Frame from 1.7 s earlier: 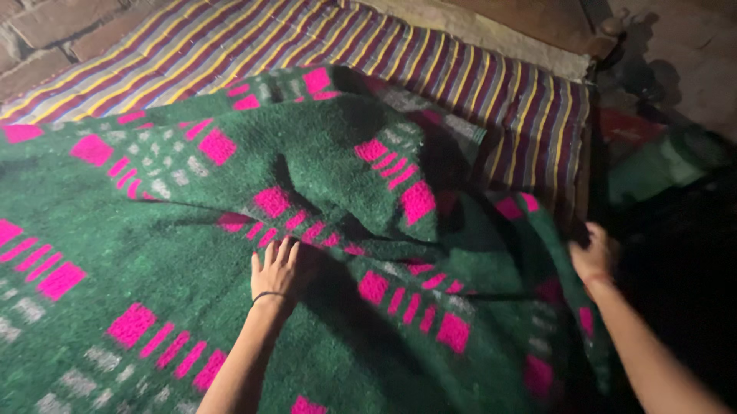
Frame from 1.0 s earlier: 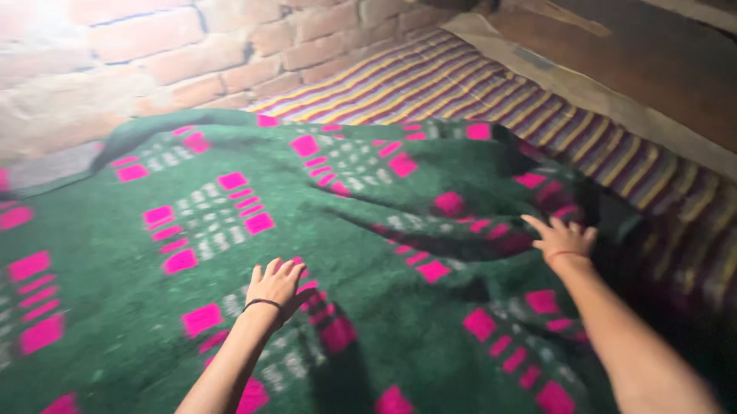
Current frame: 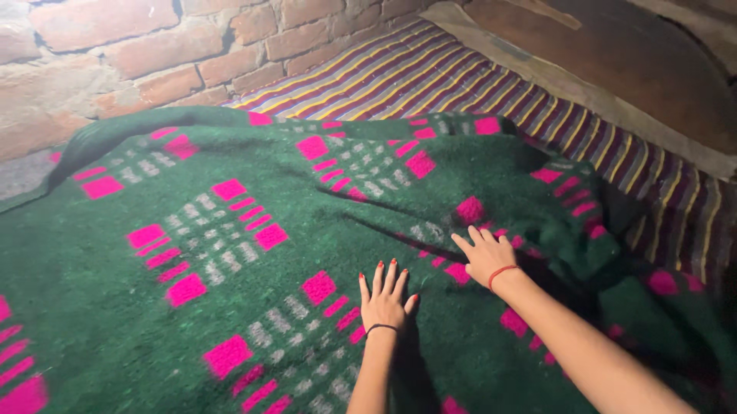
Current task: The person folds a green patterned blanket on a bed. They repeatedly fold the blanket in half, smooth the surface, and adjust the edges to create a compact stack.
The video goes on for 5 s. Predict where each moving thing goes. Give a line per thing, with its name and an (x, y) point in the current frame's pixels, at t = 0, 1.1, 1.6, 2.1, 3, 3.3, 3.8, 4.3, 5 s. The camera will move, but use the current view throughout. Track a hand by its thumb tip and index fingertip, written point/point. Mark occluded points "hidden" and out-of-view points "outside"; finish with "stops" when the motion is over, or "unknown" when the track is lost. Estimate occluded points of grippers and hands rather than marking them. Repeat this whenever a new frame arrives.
green blanket with pink and grey pattern: (311, 265) (301, 270) (283, 270) (280, 274) (301, 254) (301, 246) (297, 251) (297, 243) (281, 251)
left hand: (418, 295)/(404, 266) (361, 330)/(356, 295) (277, 314)/(254, 288) (273, 323)/(252, 298) (349, 191)/(337, 184) (371, 190)/(342, 167) (372, 186)/(336, 178) (384, 206)/(375, 212) (371, 239)/(363, 248)
right hand: (469, 267)/(455, 233) (412, 195)/(409, 151) (381, 221)/(385, 186) (378, 228)/(379, 195) (389, 229)/(386, 207) (402, 236)/(385, 222) (405, 289)/(387, 271) (426, 198)/(421, 176) (450, 164)/(445, 137)

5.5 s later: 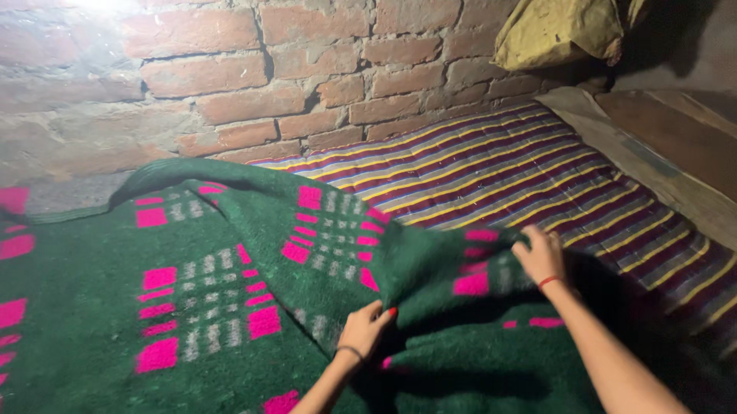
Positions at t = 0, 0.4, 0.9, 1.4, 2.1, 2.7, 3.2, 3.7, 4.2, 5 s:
green blanket with pink and grey pattern: (317, 299) (319, 311) (321, 312) (327, 316) (329, 323) (336, 330) (333, 329) (352, 334) (360, 343) (361, 341)
left hand: (393, 310)/(382, 314) (382, 277)/(366, 259) (406, 240)/(404, 228) (401, 307)/(400, 301) (421, 315)/(411, 305) (418, 301)/(411, 298) (406, 327)/(413, 301) (470, 328)/(467, 301) (529, 391)/(515, 369) (489, 368)/(495, 358)
right hand: (514, 243)/(521, 230) (487, 322)/(469, 295) outside/(448, 387) (448, 284)/(431, 244) (592, 255)/(583, 244) (630, 271)/(616, 260) (452, 292)/(430, 293) (581, 369)/(564, 349) (562, 379)/(570, 384) (681, 239)/(719, 218)

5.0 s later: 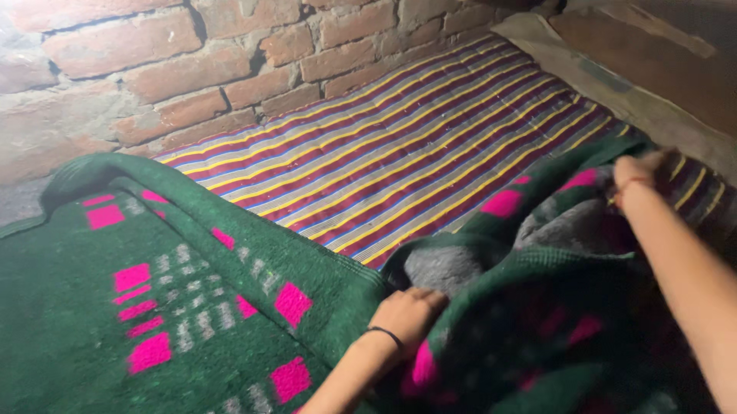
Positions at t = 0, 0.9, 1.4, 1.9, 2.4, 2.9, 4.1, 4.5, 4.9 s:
green blanket with pink and grey pattern: (317, 316) (335, 279) (322, 303) (332, 255) (332, 255) (337, 257) (331, 266) (335, 256) (325, 256)
left hand: (435, 320)/(440, 309) (297, 141)/(283, 115) (330, 268)/(289, 253) (306, 137)/(274, 105) (396, 237)/(371, 229) (426, 270)/(411, 274) (338, 242)/(339, 228) (339, 195)/(332, 174) (376, 283)/(356, 256)
right hand: (609, 163)/(641, 138) (492, 227)/(494, 207) (475, 272)/(470, 259) (524, 121)/(528, 118) (495, 208)/(504, 167) (529, 201)/(557, 208) (496, 267)/(515, 271) (507, 189)/(516, 187) (408, 297)/(391, 267)

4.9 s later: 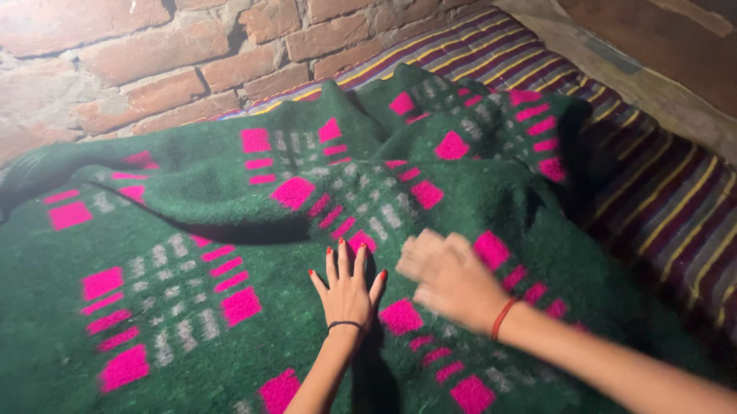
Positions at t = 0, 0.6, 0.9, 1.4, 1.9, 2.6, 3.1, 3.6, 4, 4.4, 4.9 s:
green blanket with pink and grey pattern: (328, 247) (326, 242) (331, 242) (338, 250) (342, 258) (325, 258) (324, 259) (372, 258) (387, 259) (385, 258) (382, 264)
left hand: (383, 275)/(361, 246) (362, 269)/(351, 243) (353, 273)/(346, 246) (369, 269)/(358, 233) (541, 318)/(540, 260) (348, 271)/(340, 273) (345, 273)/(350, 274) (363, 268)/(362, 260) (393, 262)/(374, 249) (383, 264)/(368, 260) (359, 295)/(358, 272)
right hand: (423, 295)/(405, 262) (502, 217)/(499, 195) (636, 272)/(658, 268) (618, 294)/(592, 249) outside/(405, 376) (506, 283)/(501, 274) (523, 286)/(517, 289) outside (569, 337)/(574, 314) (570, 337)/(582, 331) (668, 327)/(687, 291)

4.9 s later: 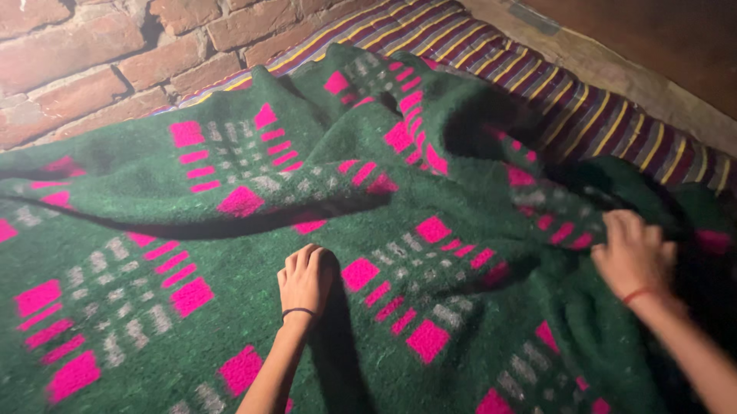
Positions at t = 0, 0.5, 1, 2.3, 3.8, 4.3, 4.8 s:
green blanket with pink and grey pattern: (346, 241) (344, 243) (309, 240) (246, 237) (197, 243) (213, 230) (208, 232)
left hand: (328, 273)/(323, 252) (333, 279)/(317, 255) (336, 280)/(322, 259) (334, 284)/(308, 265) (217, 234)/(195, 222) stops
right hand: (598, 252)/(609, 218) (617, 329)/(617, 296) (498, 248)/(481, 235) (350, 197)/(347, 185) unknown

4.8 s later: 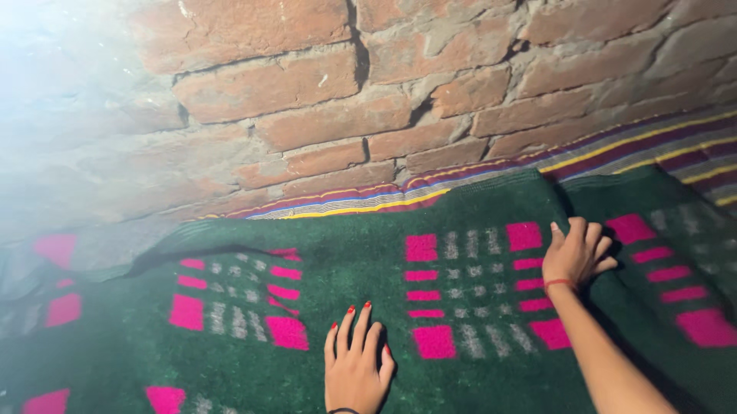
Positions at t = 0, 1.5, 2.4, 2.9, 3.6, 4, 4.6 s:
green blanket with pink and grey pattern: (374, 316) (392, 280) (444, 256) (450, 246) (446, 251) (442, 250) (451, 244)
left hand: (384, 346)/(377, 324) (357, 212)/(352, 188) (468, 213)/(458, 190) (465, 218)/(450, 189) (466, 216)/(450, 189) (467, 216)/(451, 189) (472, 212)/(453, 185)
right hand: (552, 227)/(564, 227) (540, 188)/(556, 186) (606, 193)/(642, 169) (657, 101)/(678, 102) (612, 155)/(636, 145) (605, 135)/(618, 126) (583, 199)/(605, 205)

